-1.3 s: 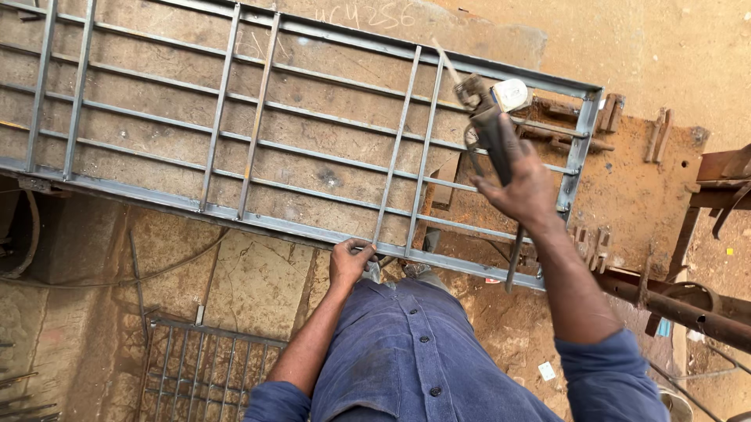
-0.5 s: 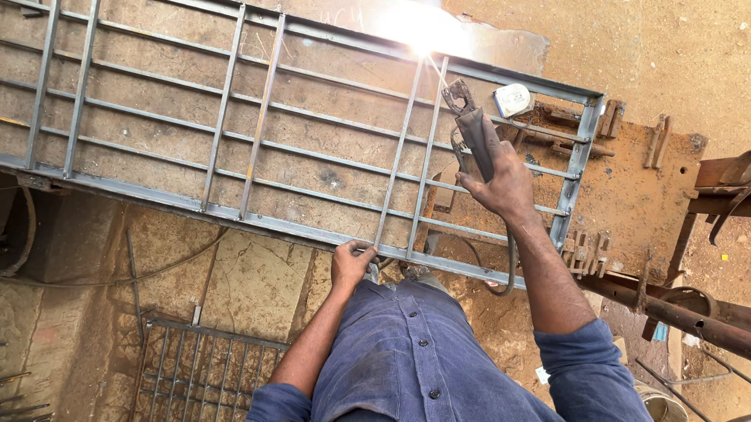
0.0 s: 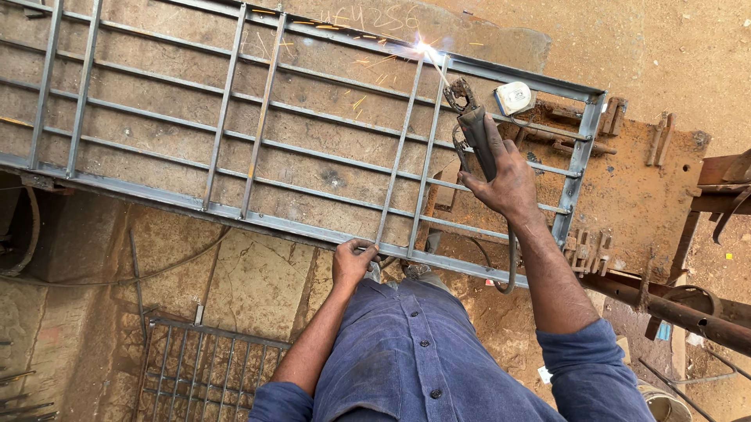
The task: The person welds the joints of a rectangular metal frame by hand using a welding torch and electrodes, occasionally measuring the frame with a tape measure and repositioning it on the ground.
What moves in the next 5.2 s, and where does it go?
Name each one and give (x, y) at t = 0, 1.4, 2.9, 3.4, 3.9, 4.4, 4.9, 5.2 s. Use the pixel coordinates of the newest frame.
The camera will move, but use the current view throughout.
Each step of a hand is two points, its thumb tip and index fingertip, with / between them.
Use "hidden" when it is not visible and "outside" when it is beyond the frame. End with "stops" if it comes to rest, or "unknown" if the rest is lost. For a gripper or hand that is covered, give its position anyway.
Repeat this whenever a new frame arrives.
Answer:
welding electrode holder: (474, 127) outside (669, 119) (669, 119) (637, 119) stops
white tape measure: (514, 97) (514, 97) (514, 97) (514, 97) (523, 103) (515, 127) (408, 206) (442, 219)
left hand: (376, 248)/(373, 248) (377, 243)/(375, 242) (396, 245)/(393, 242) (392, 249)/(388, 246) (392, 253)/(391, 249) (411, 234)/(396, 220) (378, 207)/(347, 184) (279, 182)/(222, 179)
right hand: (461, 178)/(492, 117) (725, 321)/outside (588, 74)/(620, 51) (656, 152)/(685, 138) (532, 101)/(556, 81) (502, 141)/(513, 111) (398, 220)/(395, 203) (425, 229)/(418, 211)

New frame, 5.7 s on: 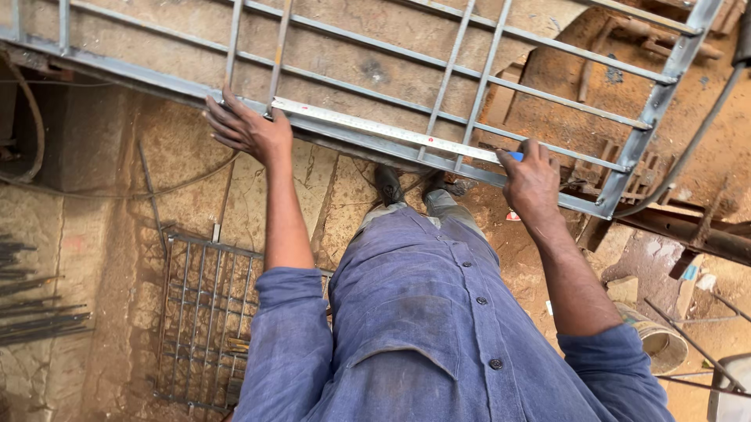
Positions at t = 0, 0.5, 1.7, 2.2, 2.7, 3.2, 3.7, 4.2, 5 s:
welding electrode holder: (745, 35) (745, 35) (745, 35) (725, 34) (716, 109) (704, 223) (538, 237) (531, 242) (526, 237)
white tape measure: (516, 159) (508, 162) (672, 117) stops
left hand: (273, 111)/(216, 86) (432, 110)/(427, 108) (427, 120)/(418, 112) (424, 130)/(416, 122) (436, 110)/(430, 101) (441, 107)/(432, 100) (438, 105)/(430, 97) (439, 102)/(428, 96) (434, 103)/(423, 91)
right hand: (515, 168)/(500, 154) (507, 170)/(494, 158) (664, 120)/(663, 111) (682, 49)/(708, 36) (716, 203)/(713, 200) (706, 267)/(696, 225) (535, 292)/(549, 222) (534, 293)/(543, 228) (530, 291)/(537, 221)

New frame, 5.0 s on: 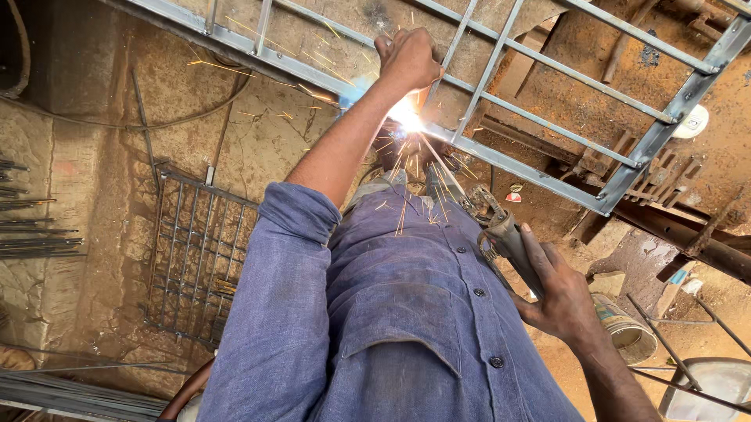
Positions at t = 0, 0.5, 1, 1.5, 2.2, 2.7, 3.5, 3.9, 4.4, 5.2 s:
welding electrode holder: (509, 240) (507, 239) (517, 243) (727, 316) outside outside outside stops
white tape measure: (691, 122) (691, 122) (691, 122) (691, 122) (691, 122) (691, 122) (733, 106) outside outside outside
short square steel crossbar: (499, 42) (499, 42) (499, 42) (499, 42) (499, 42) outside outside outside outside outside
left hand: (437, 74)/(427, 58) (438, 72)/(430, 61) (442, 73)/(426, 56) (448, 72)/(439, 62) (441, 73)/(432, 51) (494, 99)/(484, 78) (501, 99)/(495, 72) (494, 102)/(489, 77) (504, 106)/(497, 78) (467, 64)/(455, 70)
right hand: (504, 295)/(524, 224) (505, 295)/(524, 223) (506, 295)/(536, 224) (727, 307)/(727, 260) outside (750, 58)/outside (661, 131)/(690, 94) (701, 124)/(739, 92) outside (671, 95)/(652, 69)

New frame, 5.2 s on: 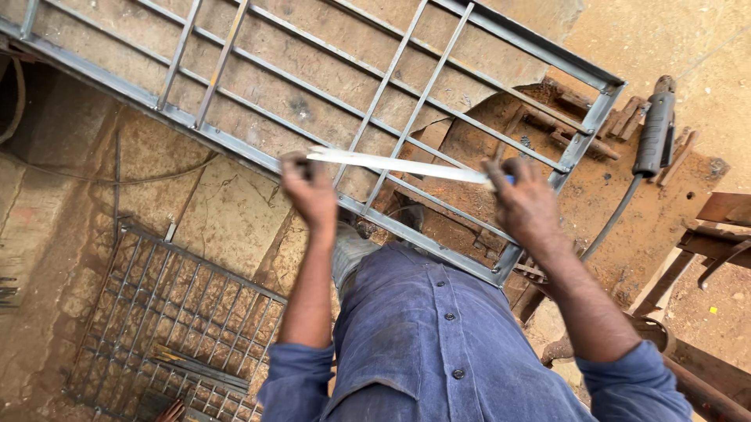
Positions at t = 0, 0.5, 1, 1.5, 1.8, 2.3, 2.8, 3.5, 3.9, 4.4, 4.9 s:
white tape measure: (502, 181) (596, 92) (587, 85) (583, 85) (585, 84) (585, 84) (587, 83) (577, 112) (509, 224) (490, 227) (558, 143)
left hand: (323, 152)/(316, 156) (364, 204)/(356, 198) (361, 207)/(356, 206) stops
right hand: (503, 187)/(485, 165) (595, 107)/(578, 96) (581, 105)/(570, 89) (577, 102)/(567, 88) (576, 103)/(568, 89) (577, 103)/(567, 89) (577, 102)/(567, 89) (566, 125)/(558, 112) (514, 236)/(509, 225) (503, 235)/(493, 223) (562, 149)/(555, 138)

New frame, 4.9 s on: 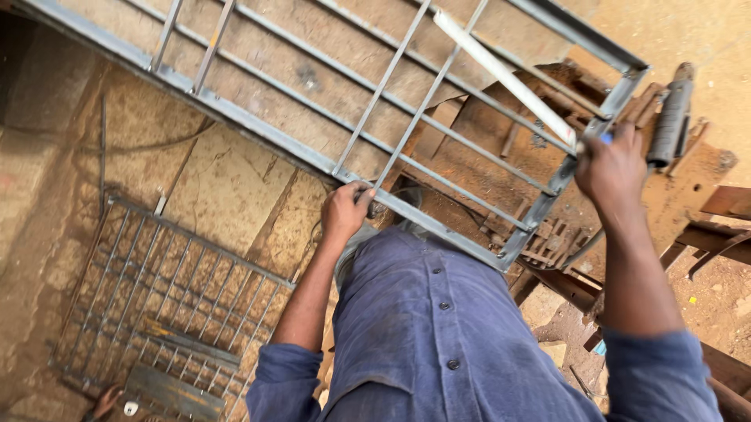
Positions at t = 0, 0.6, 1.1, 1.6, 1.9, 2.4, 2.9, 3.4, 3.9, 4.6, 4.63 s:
welding electrode holder: (671, 117) (671, 117) (671, 117) (671, 117) (674, 118) (712, 101) (642, 115) (663, 272) (686, 325) (582, 81) (576, 80)
white tape measure: (596, 144) (637, 101) (636, 199) (615, 204) stops
right hand: (585, 152)/(578, 139) (611, 118)/(604, 99) (604, 204)/(608, 180) (660, 147)/(675, 138) (649, 145)/(674, 135) (665, 134)/(696, 122) (607, 149)/(657, 109) (658, 282)/(645, 257) (689, 352)/(630, 314) (533, 137)/(608, 58) (528, 137)/(601, 60)

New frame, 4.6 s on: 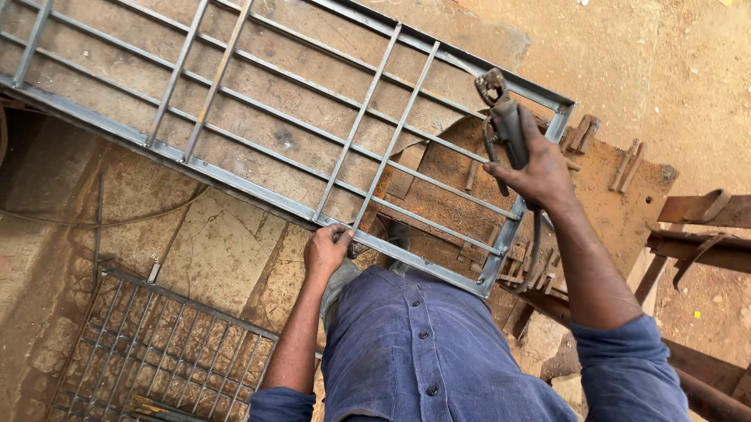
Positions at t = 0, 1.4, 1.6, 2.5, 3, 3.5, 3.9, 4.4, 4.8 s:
welding electrode holder: (506, 121) (493, 124) (493, 125) (495, 124) (506, 122) (522, 137) (525, 146) (541, 210) (507, 278)
short square steel crossbar: (394, 137) (395, 138) (394, 139) (394, 141) (395, 137) (394, 132) (389, 137) (372, 149) (357, 155)
left hand: (352, 232)/(345, 230) (351, 234)/(346, 233) (351, 234)/(346, 232) (352, 234)/(345, 232) (352, 234)/(345, 233) (349, 235)/(344, 232) (346, 231)/(338, 224) (339, 222)/(352, 207) (344, 201)/(337, 194)
right hand: (484, 169)/(529, 100) (472, 168)/(512, 104) (473, 169)/(513, 104) (476, 169)/(513, 105) (481, 168)/(527, 105) (492, 173)/(543, 115) (494, 181)/(545, 123) (509, 235)/(565, 192) (479, 302)/(532, 263)

